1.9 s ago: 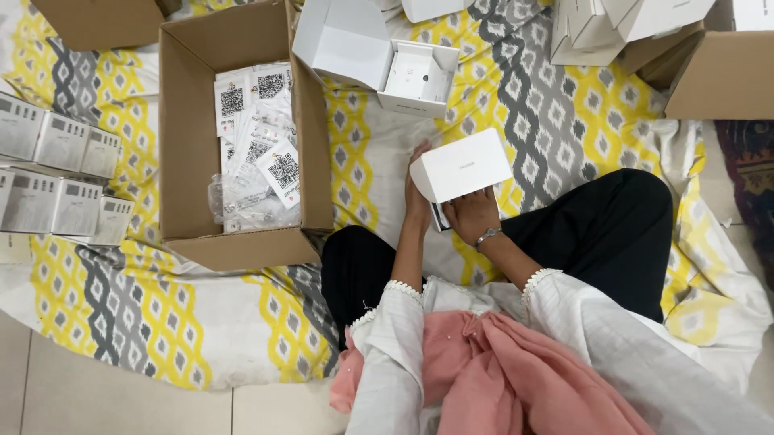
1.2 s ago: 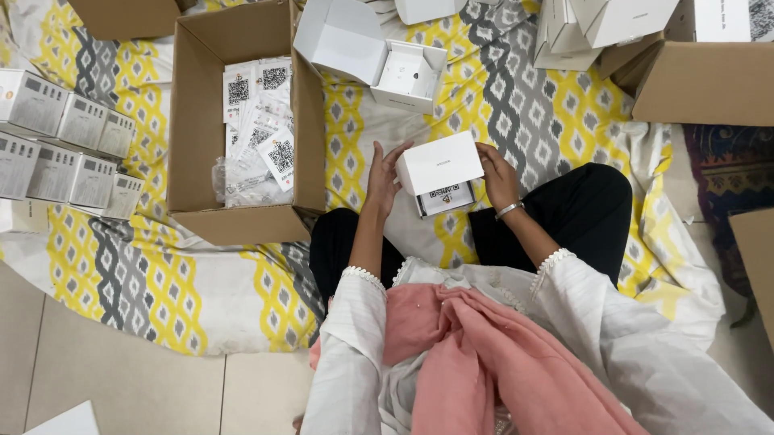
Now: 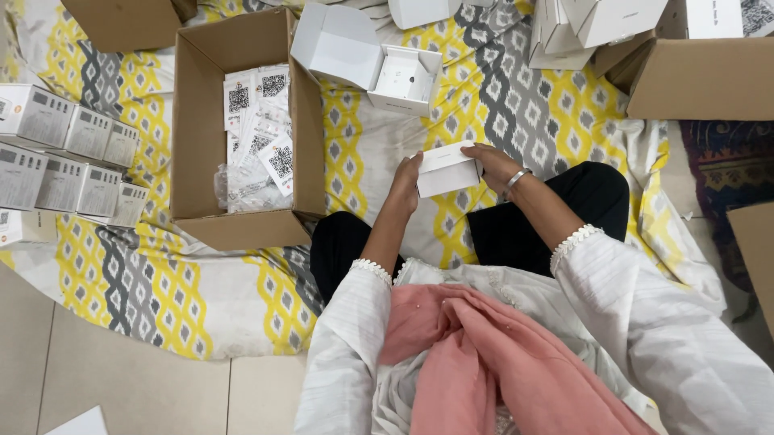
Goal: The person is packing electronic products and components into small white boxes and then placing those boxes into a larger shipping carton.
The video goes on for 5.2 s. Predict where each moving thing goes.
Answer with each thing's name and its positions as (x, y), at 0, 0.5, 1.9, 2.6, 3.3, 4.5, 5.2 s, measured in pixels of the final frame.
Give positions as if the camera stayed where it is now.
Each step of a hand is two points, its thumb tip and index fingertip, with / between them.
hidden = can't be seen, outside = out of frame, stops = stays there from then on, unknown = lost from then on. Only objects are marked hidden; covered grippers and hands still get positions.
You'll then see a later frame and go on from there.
small white product box: (447, 169) (440, 155) outside outside outside stops
small white product box: (405, 80) (405, 80) (405, 80) (443, 147) (395, 183) stops
plastic-wrapped QR speaker device: hidden hidden hidden hidden outside (562, 188) (452, 188)
left hand: (421, 151)/(427, 154) (428, 161)/(402, 144) (539, 33)/outside (429, 192)/(433, 186) (757, 231)/(761, 209) (546, 126)/(541, 124) (412, 162)/(412, 152)
right hand: (463, 150)/(456, 152) (456, 158)/(466, 119) (611, 0)/outside (461, 195)/(452, 176) outside (545, 195)/(551, 153) (472, 189)/(456, 186)

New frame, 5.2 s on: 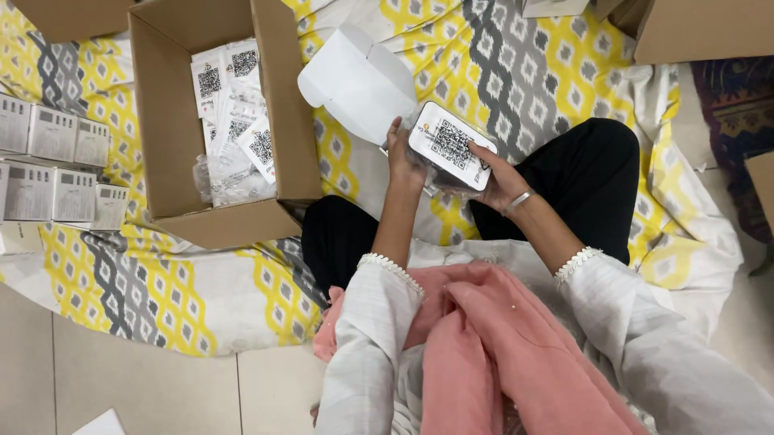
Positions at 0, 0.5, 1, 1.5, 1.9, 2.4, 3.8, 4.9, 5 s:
small white product box: (393, 133) (421, 128) (426, 140) (421, 139) (422, 141) (442, 123) (437, 137) (436, 149) (438, 150)
plastic-wrapped QR speaker device: (451, 147) (436, 146) (429, 140) (422, 141) (426, 142) (443, 123) hidden hidden hidden
QR code card in plastic sleeve: (260, 147) (260, 147) (260, 147) (260, 147) (260, 147) (276, 121) (433, 137) (439, 147) (439, 147)
left hand: (407, 126)/(407, 115) (404, 145)/(416, 141) (419, 167)/(400, 151) (433, 171)/(404, 151) (431, 169)/(405, 140) (311, 116)/(301, 104) (423, 170)/(422, 172) (359, 128)/(381, 114) (360, 138)/(385, 122)
right hand: (472, 147)/(455, 146) (451, 149)/(445, 156) (443, 177)/(473, 129) (444, 188)/(428, 149) (444, 190)/(429, 150) (364, 173)/(361, 130) (480, 143)/(482, 123) (473, 121)/(464, 119) (496, 106)/(481, 108)

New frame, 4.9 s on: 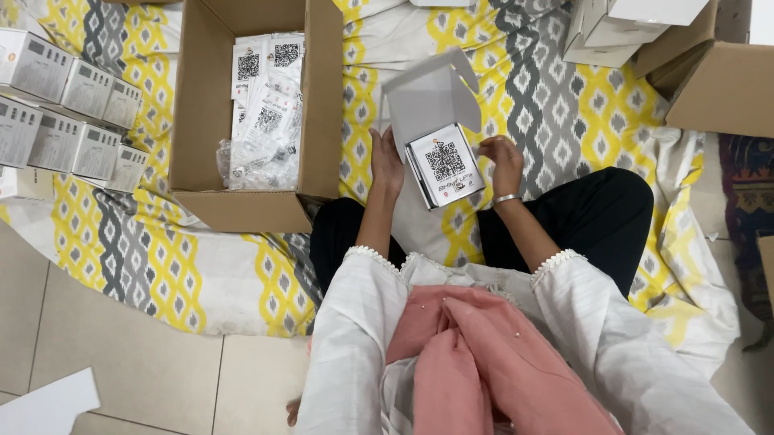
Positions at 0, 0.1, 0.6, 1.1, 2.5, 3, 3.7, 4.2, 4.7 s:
small white product box: (443, 164) (445, 166) (453, 166) (452, 166) (463, 116) outside outside outside outside
left hand: (371, 129)/(395, 121) (370, 139)/(398, 128) (411, 143)/(416, 132) (434, 162)/(424, 153) (462, 140)/(431, 91) outside outside (394, 45)/outside (378, 54)/(360, 33)
right hand: (484, 144)/(475, 141) (508, 134)/(493, 134) (507, 131)/(484, 136) (464, 157)/(474, 143) (464, 144)/(488, 90) outside outside (422, 44)/outside (390, 63)/(398, 36)

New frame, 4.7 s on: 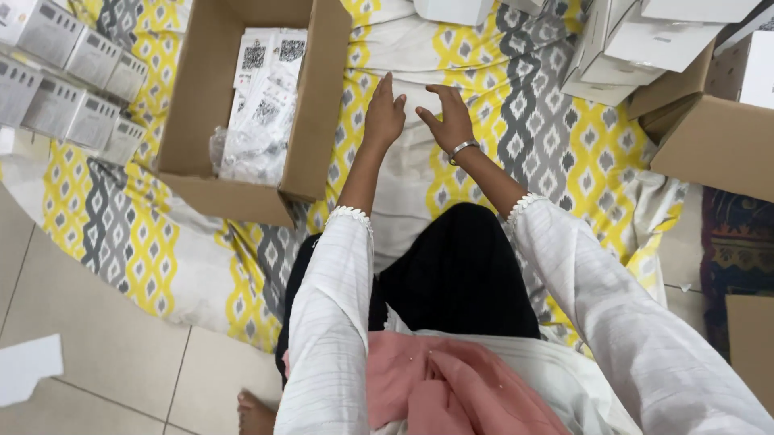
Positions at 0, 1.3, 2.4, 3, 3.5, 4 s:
small white product box: hidden (458, 132) (439, 193) (448, 201) stops
left hand: (404, 96)/(388, 73) (377, 163)/(376, 162) (418, 183)/(392, 163) (420, 203)/(406, 183) (419, 202)/(407, 183) (381, 197)/(358, 168)
right hand: (418, 111)/(429, 86) (403, 203)/(411, 199) (445, 220)/(436, 189) (455, 217)/(435, 204) (452, 218)/(430, 205) (452, 225)/(426, 206)

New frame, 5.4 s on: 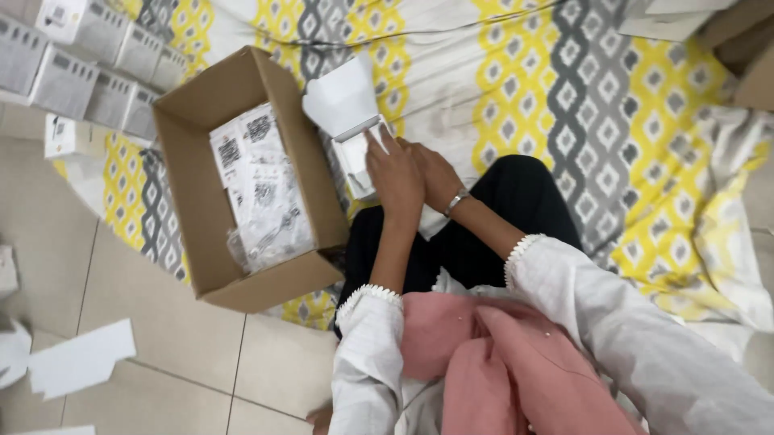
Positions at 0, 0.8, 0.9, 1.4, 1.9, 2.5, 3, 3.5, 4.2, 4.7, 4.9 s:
cardboard carton of QR devices: hidden outside outside (756, 320) (733, 338) (741, 353) (756, 296) (681, 153) (659, 149) (639, 106) (639, 106)
left hand: (408, 152)/(377, 130) outside/(758, 180) (767, 194)/(737, 164) (725, 197)/(710, 180) (741, 194)/(720, 182) (732, 204)/(721, 190) (746, 149)/(732, 144) (622, 15)/(613, 17) outside (749, 38)/(718, 32) outside/(733, 83)
right hand: (407, 181)/(399, 144) outside outside (663, 312)/(672, 302) (654, 298)/(670, 294) (645, 309)/(644, 297) (658, 285)/(653, 271) (582, 178)/(577, 166) (544, 129)/(541, 119) outside outside

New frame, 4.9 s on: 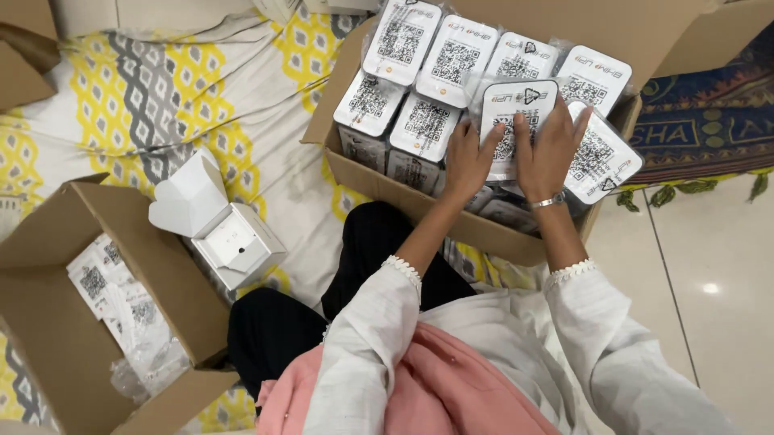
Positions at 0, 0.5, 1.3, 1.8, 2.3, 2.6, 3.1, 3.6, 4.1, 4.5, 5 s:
small white product box: (238, 245) (238, 245) (238, 245) (238, 245) (238, 245) (221, 245) (216, 245) (212, 248) (226, 245) (209, 247) (209, 247)
plastic-wrapped QR speaker device: (515, 130) (250, 186) (236, 262) (255, 255) (231, 243) (193, 251) (195, 251) (200, 254) (219, 249) (208, 246) (208, 246)
left hand: (495, 128)/(475, 119) (276, 176)/(273, 169) (244, 237)/(230, 243) (262, 238)/(257, 232) (242, 243)/(250, 235) (203, 255)/(218, 243) (223, 265)/(205, 255) (242, 270)/(199, 255) (235, 265)/(206, 250) (76, 302)/(73, 293) (112, 299)/(107, 299)
right hand: (518, 115)/(556, 93) (289, 171)/(289, 143) (252, 257)/(239, 243) (281, 280)/(247, 217) (229, 254)/(236, 207) (189, 253)/(230, 207) (211, 255)/(223, 214) (225, 254)/(208, 229) (231, 249)/(211, 228) (121, 306)/(108, 306) (134, 301)/(124, 308)

